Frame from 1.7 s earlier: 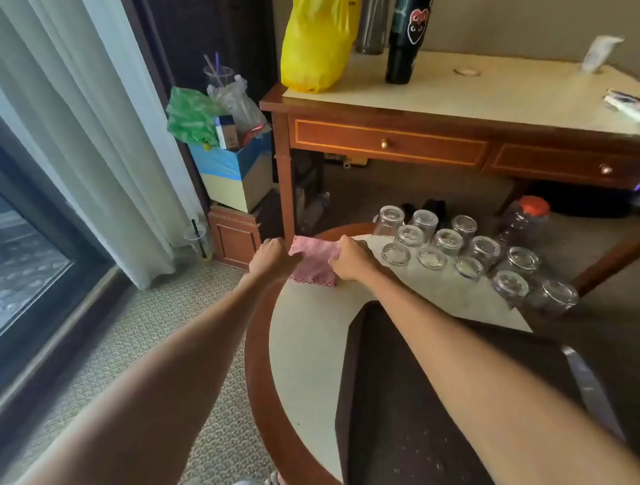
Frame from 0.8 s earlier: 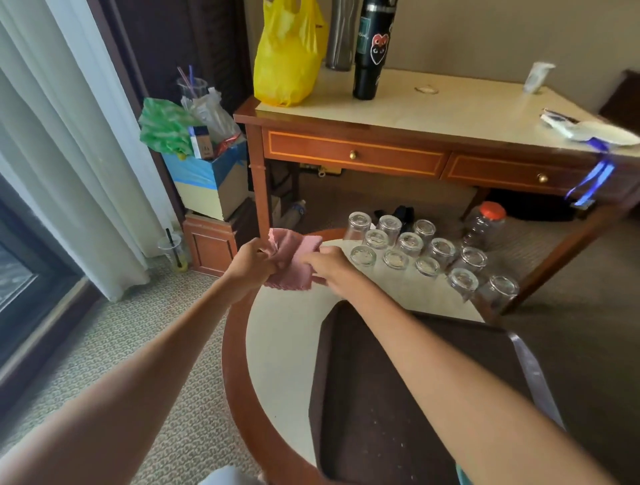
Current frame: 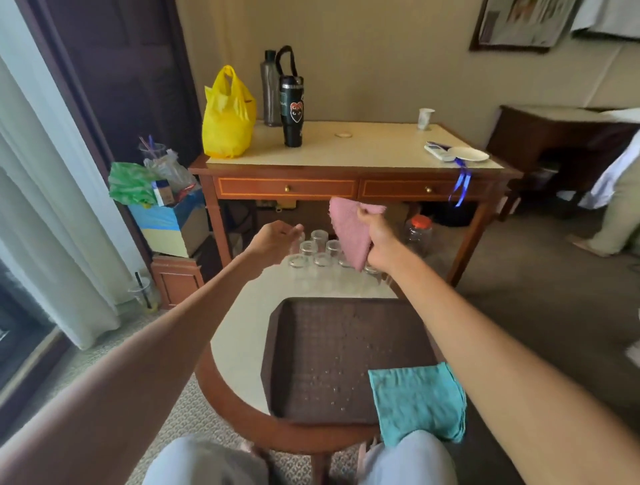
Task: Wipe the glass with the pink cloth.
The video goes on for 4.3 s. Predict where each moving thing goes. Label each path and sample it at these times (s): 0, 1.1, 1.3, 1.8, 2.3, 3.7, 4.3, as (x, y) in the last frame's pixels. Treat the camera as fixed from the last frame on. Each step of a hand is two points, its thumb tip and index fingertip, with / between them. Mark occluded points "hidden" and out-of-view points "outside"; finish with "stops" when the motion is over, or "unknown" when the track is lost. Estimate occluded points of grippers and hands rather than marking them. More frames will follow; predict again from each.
pink cloth: (351, 230) (347, 249) (352, 249) (376, 283) (353, 283) (334, 263) (344, 236)
clear drinking glass: (298, 271) (292, 265) (298, 255) (319, 292) (315, 268) (328, 227) (342, 208)
left hand: (304, 226)/(300, 237) (302, 264)/(290, 253) (308, 250)/(293, 251) (326, 278)/(286, 258) (316, 252)/(304, 257) (323, 199)/(334, 214) (339, 182)/(339, 190)
right hand: (353, 210)/(348, 219) (356, 223)/(351, 235) (361, 217)/(356, 230) (390, 247)/(386, 256) (366, 241)/(362, 252) (353, 210)/(322, 223) (375, 188)/(346, 191)

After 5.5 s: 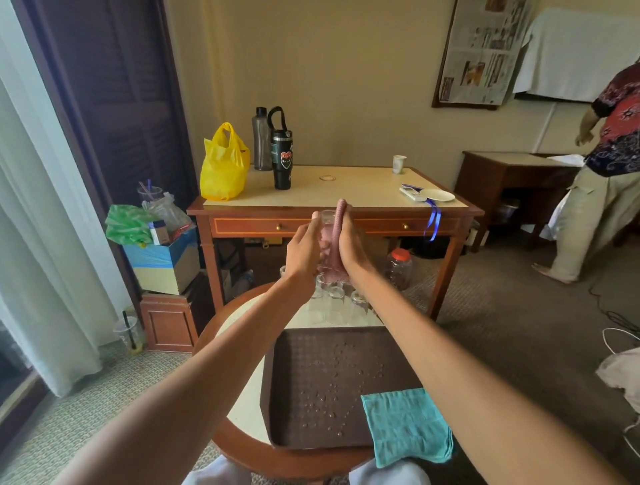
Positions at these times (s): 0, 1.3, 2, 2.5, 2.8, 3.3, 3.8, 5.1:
pink cloth: (337, 243) (330, 255) (331, 263) (334, 248) (324, 261) (329, 249) (330, 255) (328, 262)
left hand: (318, 215)/(325, 223) (312, 214)/(322, 224) (321, 209)/(326, 223) (326, 213)/(325, 219) (311, 203)/(310, 216) (320, 213)/(323, 220) (309, 215)/(319, 220) (314, 199)/(317, 220)
right hand: (348, 207)/(321, 228) (327, 213)/(322, 229) (335, 221)/(314, 241) (344, 198)/(316, 229) (330, 219)/(308, 242) (342, 211)/(319, 221) (320, 212)/(321, 230) (341, 217)/(320, 232)

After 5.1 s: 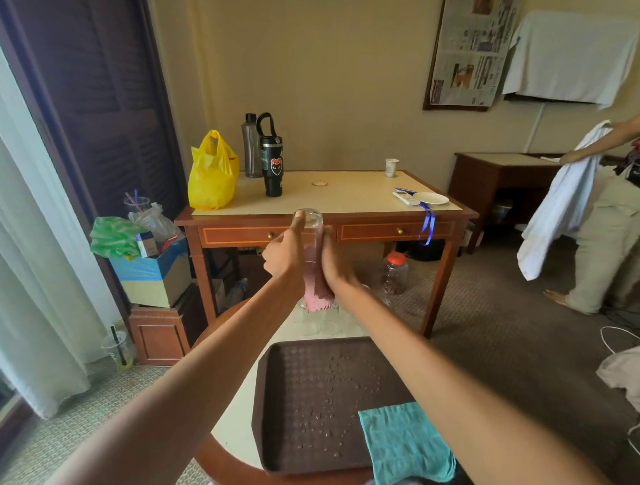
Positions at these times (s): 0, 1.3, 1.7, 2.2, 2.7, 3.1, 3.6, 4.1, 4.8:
pink cloth: (319, 275) (324, 248) (309, 277) (324, 260) (319, 244) (316, 270) (323, 251) (325, 277) (329, 291)
clear drinking glass: (311, 241) (317, 244) (305, 243) (311, 245) (311, 239) (306, 244) (314, 239) (319, 245) (311, 264)
left hand: (302, 210)/(306, 231) (308, 221)/(313, 227) (292, 216)/(296, 233) (298, 216)/(309, 232) (291, 225)/(310, 229) (296, 218)/(298, 227) (301, 219)/(313, 231) (319, 219)/(328, 236) (324, 252)/(319, 265)
right hand: (331, 228)/(310, 243) (336, 206)/(311, 229) (306, 226)/(293, 249) (331, 216)/(301, 239) (321, 202)/(309, 230) (319, 212)/(293, 241) (320, 205)/(308, 231) (337, 230)/(301, 253) (363, 253)/(321, 270)

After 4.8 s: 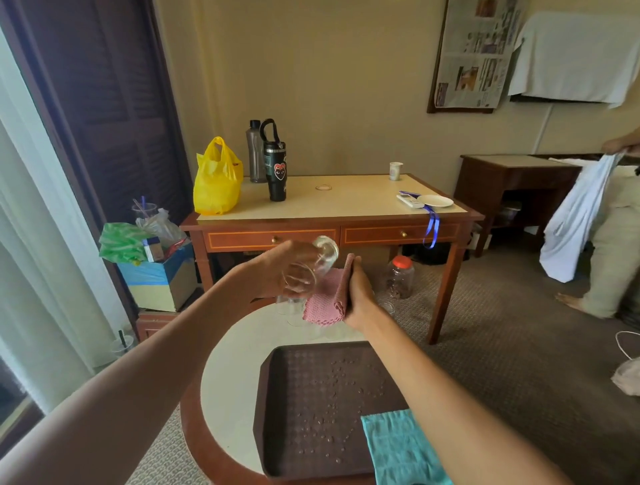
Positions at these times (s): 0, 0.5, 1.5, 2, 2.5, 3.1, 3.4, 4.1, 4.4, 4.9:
pink cloth: (329, 294) (331, 291) (321, 278) (341, 291) (326, 287) (325, 294) (334, 299) (322, 302) (311, 307) (301, 338)
clear drinking glass: (310, 267) (310, 272) (300, 258) (303, 262) (299, 259) (301, 262) (297, 267) (290, 266) (286, 271) (233, 313)
left hand: (323, 254)/(319, 268) (313, 240)/(316, 266) (286, 238)/(298, 250) (296, 226)/(292, 240) (284, 230)/(291, 248) (285, 234)/(294, 247) (293, 229)/(292, 240) (288, 232)/(287, 243) (293, 241)/(286, 247) (238, 282)/(226, 289)
right hand: (363, 256)/(322, 273) (345, 246)/(324, 260) (330, 230)/(321, 257) (317, 250)/(308, 286) (327, 239)/(309, 269) (327, 243)/(309, 279) (310, 261)/(299, 285) (313, 260)/(295, 285) (308, 257)/(295, 280) (285, 298)/(282, 317)

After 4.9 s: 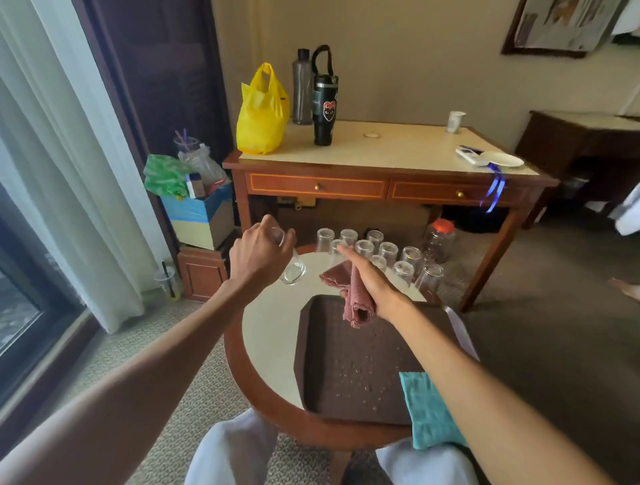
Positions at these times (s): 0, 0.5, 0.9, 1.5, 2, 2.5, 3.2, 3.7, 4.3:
pink cloth: (352, 291) (333, 314) (329, 318) (341, 324) (350, 308) (337, 287) (334, 289) (336, 299) (308, 304)
clear drinking glass: (286, 257) (269, 323) (267, 331) (268, 333) (268, 333) (268, 333) (268, 333) (268, 333) (266, 328)
left hand: (290, 225)/(276, 232) (287, 306)/(273, 295) (290, 314)/(270, 305) (328, 290)/(327, 294) (336, 280)/(335, 281) (323, 261)/(328, 253) (315, 276)/(317, 272) (322, 274)/(325, 269) (265, 349)/(262, 300)
right hand: (339, 248)/(333, 268) (327, 284)/(317, 294) (327, 282)/(313, 295) (338, 286)/(332, 300) (353, 294)/(341, 297) (354, 285)/(362, 258) (350, 287)/(345, 289) (328, 291)/(327, 293) (299, 293)/(300, 309)

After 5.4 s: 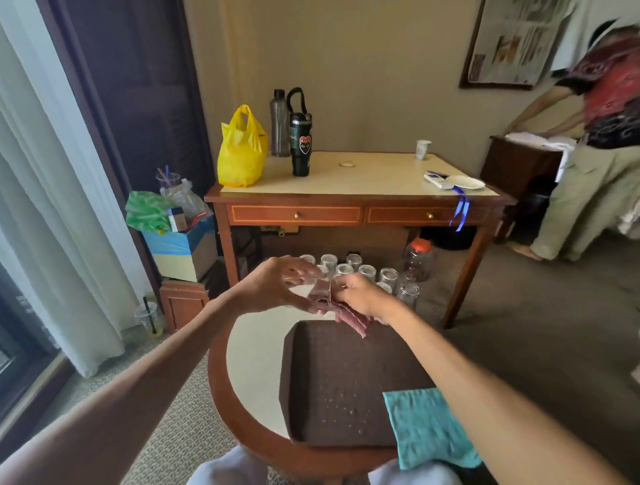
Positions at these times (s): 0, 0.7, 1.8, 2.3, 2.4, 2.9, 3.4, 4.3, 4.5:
pink cloth: (340, 309) (352, 280) (336, 262) (341, 272) (334, 267) (333, 263) (329, 248) stops
clear drinking glass: (308, 286) (354, 275) (334, 264) (340, 261) (334, 263) (334, 259) (326, 252) (322, 251) (328, 249)
left hand: (315, 309)/(318, 271) (333, 240)/(346, 263) (322, 237)/(336, 257) (321, 231)/(330, 240) (320, 232)/(328, 245) (319, 232)/(327, 242) (317, 218)/(330, 237) (317, 224)/(329, 238) (319, 220)/(326, 228)
right hand: (328, 294)/(323, 300) (362, 274)/(367, 289) (367, 246)/(363, 258) (334, 260)/(342, 285) (351, 259)/(356, 272) (335, 249)/(351, 261) (355, 237)/(352, 251) (355, 236)/(356, 249) (350, 241)/(354, 257)

